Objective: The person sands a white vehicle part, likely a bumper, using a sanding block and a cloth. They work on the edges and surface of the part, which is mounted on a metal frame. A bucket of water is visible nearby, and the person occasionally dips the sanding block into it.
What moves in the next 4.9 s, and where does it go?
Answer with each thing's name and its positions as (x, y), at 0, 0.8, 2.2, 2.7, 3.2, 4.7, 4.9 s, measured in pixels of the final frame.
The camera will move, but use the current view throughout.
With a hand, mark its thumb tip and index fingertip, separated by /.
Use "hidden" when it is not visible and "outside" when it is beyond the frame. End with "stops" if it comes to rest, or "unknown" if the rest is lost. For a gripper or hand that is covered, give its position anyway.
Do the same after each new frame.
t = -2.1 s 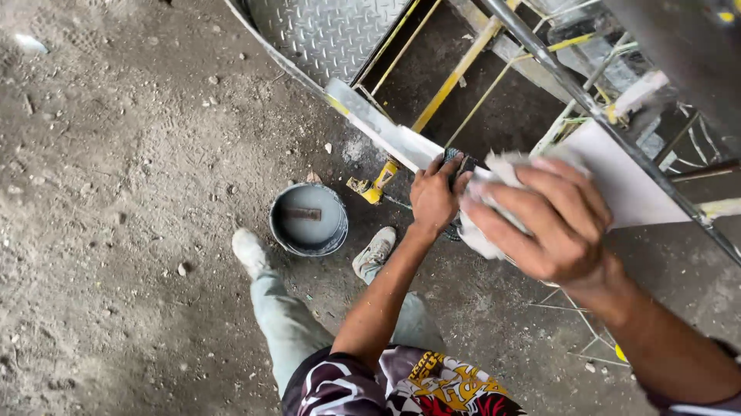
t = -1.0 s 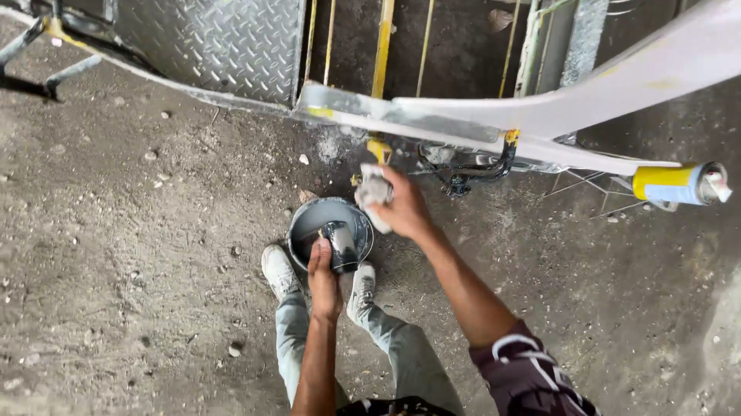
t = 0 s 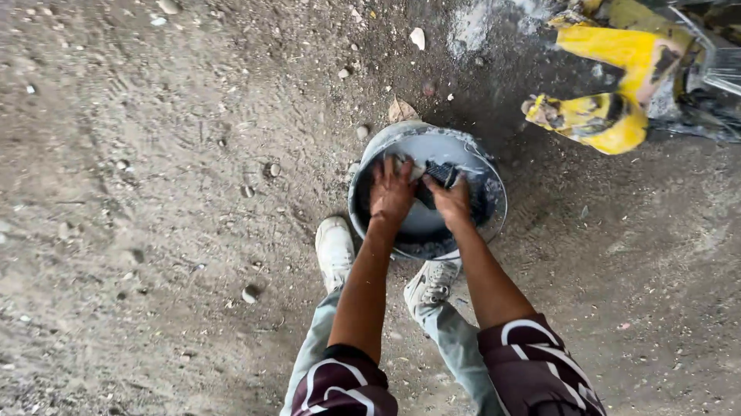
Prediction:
black sandpaper-wrapped sanding block: (438, 180) (685, 354) hidden hidden hidden hidden hidden
white cloth rag: (405, 171) (595, 316) hidden hidden hidden hidden hidden
left hand: (414, 185)/(408, 165) (647, 305)/(607, 256) unknown
right hand: (423, 180)/(450, 172) (729, 335)/(667, 299) unknown

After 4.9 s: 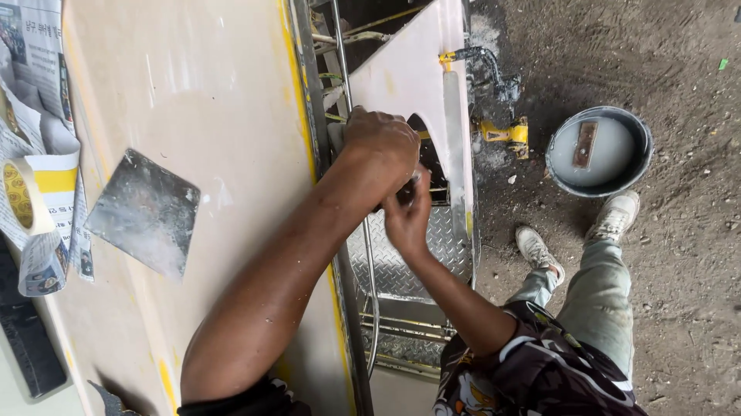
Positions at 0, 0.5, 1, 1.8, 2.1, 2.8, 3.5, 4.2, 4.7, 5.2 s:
black sandpaper-wrapped sanding block: (406, 191) (398, 207) (408, 171) (422, 127) (425, 111) (423, 125) (448, 142) (442, 152) (430, 113) (441, 150)
white cloth rag: hidden (332, 146) hidden hidden hidden (331, 123) (330, 119) (331, 134) (333, 125) (335, 126)
left hand: (393, 183)/(392, 150) (389, 190)/(381, 159) (384, 141)/(386, 130) (391, 144)/(383, 130) (382, 151)/(376, 136) (393, 140)/(383, 134) (390, 133)/(388, 136) (382, 136)/(376, 132) stops
right hand: (382, 184)/(395, 164) (383, 187)/(395, 171) (385, 178)/(398, 162) (406, 145)/(412, 133) (414, 132)/(423, 115) (417, 127)/(421, 120) (440, 130)/(441, 127) (429, 142)/(439, 143) (421, 123)/(429, 119) (431, 138)/(443, 136)

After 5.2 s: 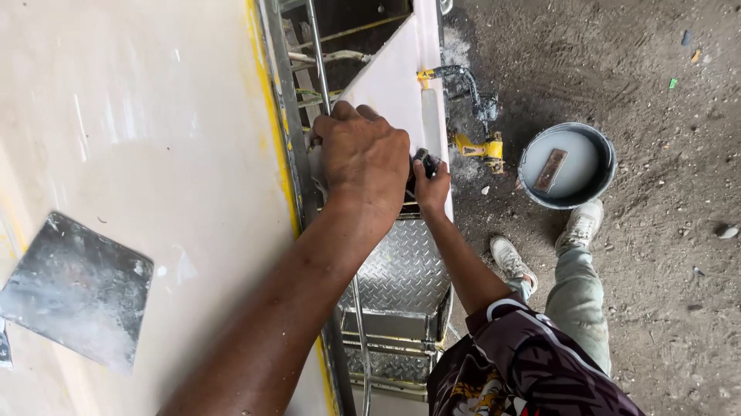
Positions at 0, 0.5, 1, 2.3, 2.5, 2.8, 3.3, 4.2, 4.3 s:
black sandpaper-wrapped sanding block: (424, 165) (411, 126) (421, 128) (424, 188) (414, 147) (412, 139) (423, 171) (519, 207) (537, 211)
white cloth rag: (315, 157) (311, 148) (304, 147) (312, 181) (311, 176) (310, 178) (307, 169) (343, 176) (346, 176)
left hand: (371, 174)/(356, 161) (384, 162)/(375, 158) (372, 162)/(363, 155) (381, 175)/(377, 178) (383, 181)/(375, 181) (383, 181)/(371, 189) (378, 172)/(371, 170) (382, 137)/(387, 133) (399, 150)/(401, 144)
right hand: (413, 154)/(425, 150) (407, 134)/(413, 129) (406, 132)/(414, 121) (414, 175)/(424, 167) (407, 154)/(421, 149) (406, 147)/(421, 138) (410, 166)/(425, 155) (509, 205)/(512, 199) (528, 208)/(528, 201)

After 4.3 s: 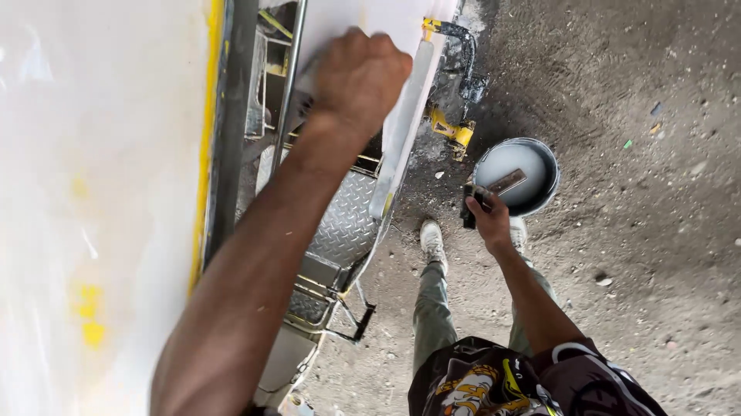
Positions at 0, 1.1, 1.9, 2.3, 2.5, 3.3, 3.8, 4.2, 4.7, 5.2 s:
black sandpaper-wrapped sanding block: (475, 205) hidden (381, 95) (382, 96) (370, 129) (386, 125) (373, 94) (377, 85) (374, 114) (377, 93)
white cloth rag: (308, 76) (367, 97) (382, 169) (383, 172) (356, 166) (357, 142) hidden hidden hidden hidden
left hand: (374, 73)/(379, 69) (382, 109)/(369, 100) (397, 176)/(380, 155) (398, 177)/(383, 159) (371, 162)/(364, 154) (373, 143)/(362, 138) (392, 187)/(377, 159) (392, 191)/(378, 162) stops
right hand: (468, 198)/(472, 193) (393, 151)/(387, 144) (374, 121)/(364, 102) (393, 131)/(372, 114) (383, 141)/(368, 123) (390, 144)/(378, 131) (380, 125)/(366, 105) (401, 123)/(370, 99) (390, 115)/(370, 102) (388, 107)/(368, 99)

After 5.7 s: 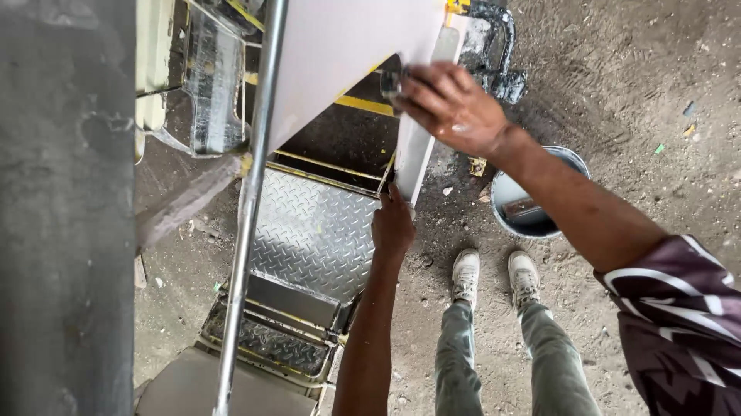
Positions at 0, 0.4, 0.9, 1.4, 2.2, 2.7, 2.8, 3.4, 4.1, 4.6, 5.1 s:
black sandpaper-wrapped sanding block: (396, 88) (399, 75) (406, 74) (406, 77) (486, 116) (463, 129) (458, 131) (431, 145) (428, 82) (439, 68) (436, 76)
white cloth rag: hidden hidden hidden hidden hidden (501, 220) (503, 220) outside hidden hidden hidden
left hand: (411, 218)/(389, 183) (407, 221)/(390, 184) (410, 221)/(390, 183) (412, 224)/(389, 183) (439, 222)/(411, 190) (549, 242)/(498, 182) (538, 252)/(493, 196) outside (407, 12)/(390, 34) (423, 22)/(404, 36) outside/(423, 17)
right hand: (424, 108)/(396, 101) (423, 107)/(397, 95) (423, 104)/(396, 93) (415, 104)/(395, 92) (477, 202)/(473, 190) (577, 173)/(550, 122) (633, 242)/(617, 152) (437, 136)/(434, 130) (425, 64)/(441, 74) (433, 51)/(444, 61) (427, 60)/(439, 65)

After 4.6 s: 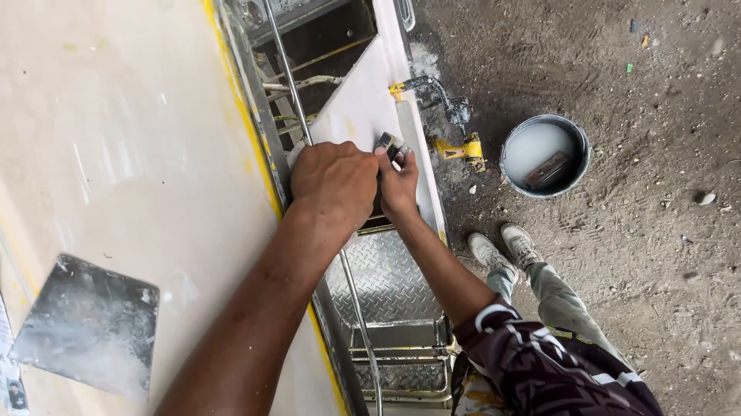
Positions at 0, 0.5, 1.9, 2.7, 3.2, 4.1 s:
black sandpaper-wrapped sanding block: (390, 150) (391, 155) (413, 190) (417, 208) (395, 153) (380, 163)
white cloth rag: hidden hidden (378, 184) (376, 185) (379, 188) (372, 166)
left hand: (358, 181)/(355, 185) (362, 170)/(358, 177) (361, 182)/(362, 186) (356, 184)/(359, 185) (358, 181)/(359, 185) (351, 166)/(351, 166)
right hand: (381, 146)/(391, 144) (381, 151)/(390, 147) (403, 185)/(415, 170) (409, 204)/(419, 191) (386, 156)/(391, 142) (377, 170)/(384, 151)

